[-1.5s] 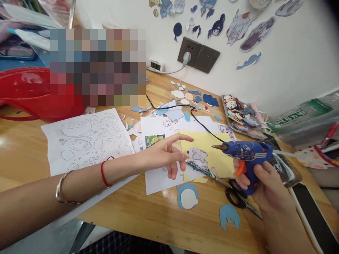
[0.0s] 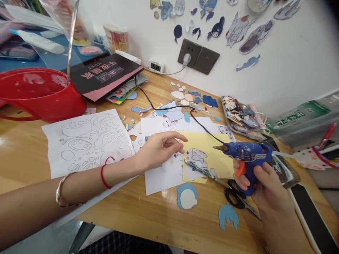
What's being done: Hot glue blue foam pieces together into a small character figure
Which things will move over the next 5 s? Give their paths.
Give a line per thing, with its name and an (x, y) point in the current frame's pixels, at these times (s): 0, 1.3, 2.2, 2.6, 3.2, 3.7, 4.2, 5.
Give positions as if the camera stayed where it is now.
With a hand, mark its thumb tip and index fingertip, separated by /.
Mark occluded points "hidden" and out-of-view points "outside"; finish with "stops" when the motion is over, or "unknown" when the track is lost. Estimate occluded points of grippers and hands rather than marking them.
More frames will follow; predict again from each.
blue hot glue gun: (248, 153) (253, 153) (244, 154) (241, 155) (245, 154) (244, 154) (245, 154) (241, 155)
left hand: (184, 145)/(188, 142) (190, 156)/(185, 158) (190, 165)/(176, 157) (195, 163)/(201, 152) (188, 164)/(182, 163) (184, 146)/(179, 161) (187, 162)/(176, 161) (195, 166)/(202, 154)
right hand: (254, 166)/(244, 162) (257, 166)/(247, 163) (248, 166)/(240, 163) (243, 167)/(236, 162) (250, 167)/(240, 163) (249, 166)/(240, 163) (250, 166)/(241, 163) (243, 167)/(237, 164)

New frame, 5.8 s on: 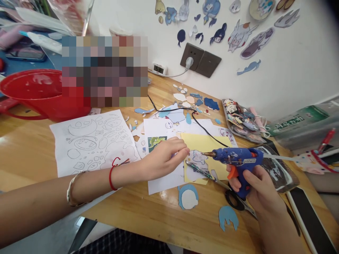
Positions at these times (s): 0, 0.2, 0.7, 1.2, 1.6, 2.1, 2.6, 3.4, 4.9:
blue hot glue gun: (240, 158) (241, 158) (243, 157) (242, 156) (243, 156) (243, 156) (246, 155) (251, 154) (250, 156)
left hand: (189, 148)/(183, 164) (193, 156)/(191, 162) (172, 153)/(194, 139) (200, 159)/(196, 161) (169, 148)/(178, 148) (207, 160)/(206, 154) (166, 136)/(159, 145) (190, 168)/(200, 130) (192, 144)/(190, 152)
right hand: (243, 170)/(238, 167) (242, 169)/(236, 167) (244, 168)/(239, 166) (244, 167)/(239, 166) (245, 168)/(240, 168) (245, 168)/(239, 165) (248, 167)/(243, 166) (251, 165)/(246, 161) (253, 168)/(246, 163)

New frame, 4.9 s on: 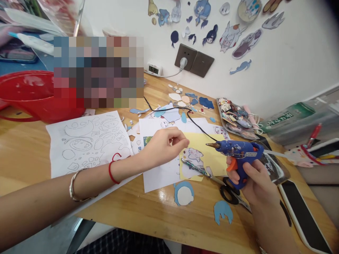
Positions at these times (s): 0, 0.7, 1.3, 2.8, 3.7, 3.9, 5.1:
blue hot glue gun: (241, 151) (241, 152) (252, 160) (238, 154) (251, 156) (243, 148) (242, 147)
round blue and white foam head piece: (184, 193) (184, 193) (184, 193) (184, 193) (184, 193) (184, 193) (193, 196)
left hand: (186, 141)/(185, 150) (198, 155)/(203, 145) (168, 131)/(165, 141) (177, 145)/(194, 137) (163, 126)/(172, 122) (188, 149)/(175, 155) (184, 190)/(193, 201)
right hand: (244, 162)/(237, 158) (243, 164)/(236, 160) (257, 176)/(244, 167) (240, 166)/(234, 162) (252, 170)/(243, 163) (237, 157)/(237, 156) (235, 157)/(238, 157)

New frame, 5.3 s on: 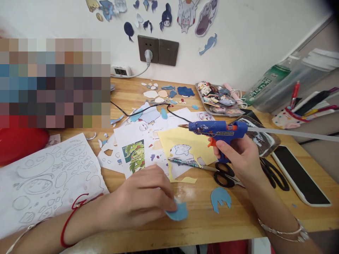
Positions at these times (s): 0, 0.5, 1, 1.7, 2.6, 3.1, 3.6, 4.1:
blue hot glue gun: (219, 130) (219, 131) (206, 137) (199, 136) (195, 136) stops
round blue and white foam head piece: (177, 210) (176, 207) (169, 193) (154, 179) (177, 177) (166, 165) (166, 168) (169, 162)
left hand: (167, 208)/(177, 213) (165, 215)/(173, 210) (162, 187)/(153, 207) (154, 167)/(142, 173) (138, 158)/(129, 159) (162, 163)/(160, 178) (161, 161)/(151, 178) (151, 146)/(148, 166)
right hand: (217, 141)/(220, 141) (218, 142)/(220, 141) (204, 142)/(208, 142) (203, 141)/(215, 135) (177, 177)/(184, 175) (171, 170)/(170, 167) (177, 160)/(176, 163) (177, 157)/(184, 167)

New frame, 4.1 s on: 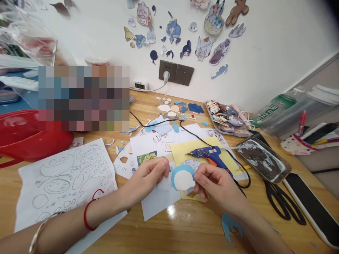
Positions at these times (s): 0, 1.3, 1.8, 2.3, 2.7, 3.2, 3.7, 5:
round blue and white foam head piece: (184, 178) (184, 192) (187, 196) (187, 201) (188, 199) (188, 193) (182, 183) (182, 184)
spiky blue foam hair piece: (231, 224) (231, 224) (231, 224) (231, 224) (231, 224) (231, 224) (231, 224) (184, 177)
left hand: (168, 160)/(164, 179) (181, 186)/(174, 193) (182, 190)/(173, 196) (183, 192)/(178, 198) (182, 189)/(176, 196) (181, 186)/(177, 193) (177, 175)/(174, 180) (179, 173)/(176, 175)
right hand: (193, 174)/(198, 184) (181, 182)/(180, 185) (208, 161)/(213, 176) (183, 188)/(183, 190) (183, 184)/(185, 188) (201, 160)/(205, 170) (227, 183)/(216, 175) (186, 171)/(181, 169)

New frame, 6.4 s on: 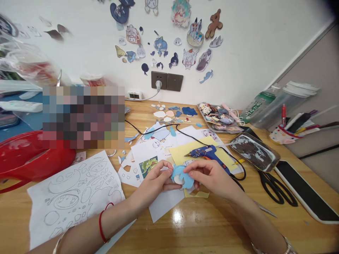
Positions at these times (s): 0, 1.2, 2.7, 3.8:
spiky blue foam hair piece: (185, 176) (194, 170) (183, 182) (182, 173)
left hand: (174, 167)/(172, 170) (181, 180)/(181, 170) (178, 169)/(177, 172) (177, 176)/(178, 161)
right hand: (187, 172)/(183, 173) (194, 160)/(191, 157) (189, 170)/(186, 178) (185, 169)/(184, 164)

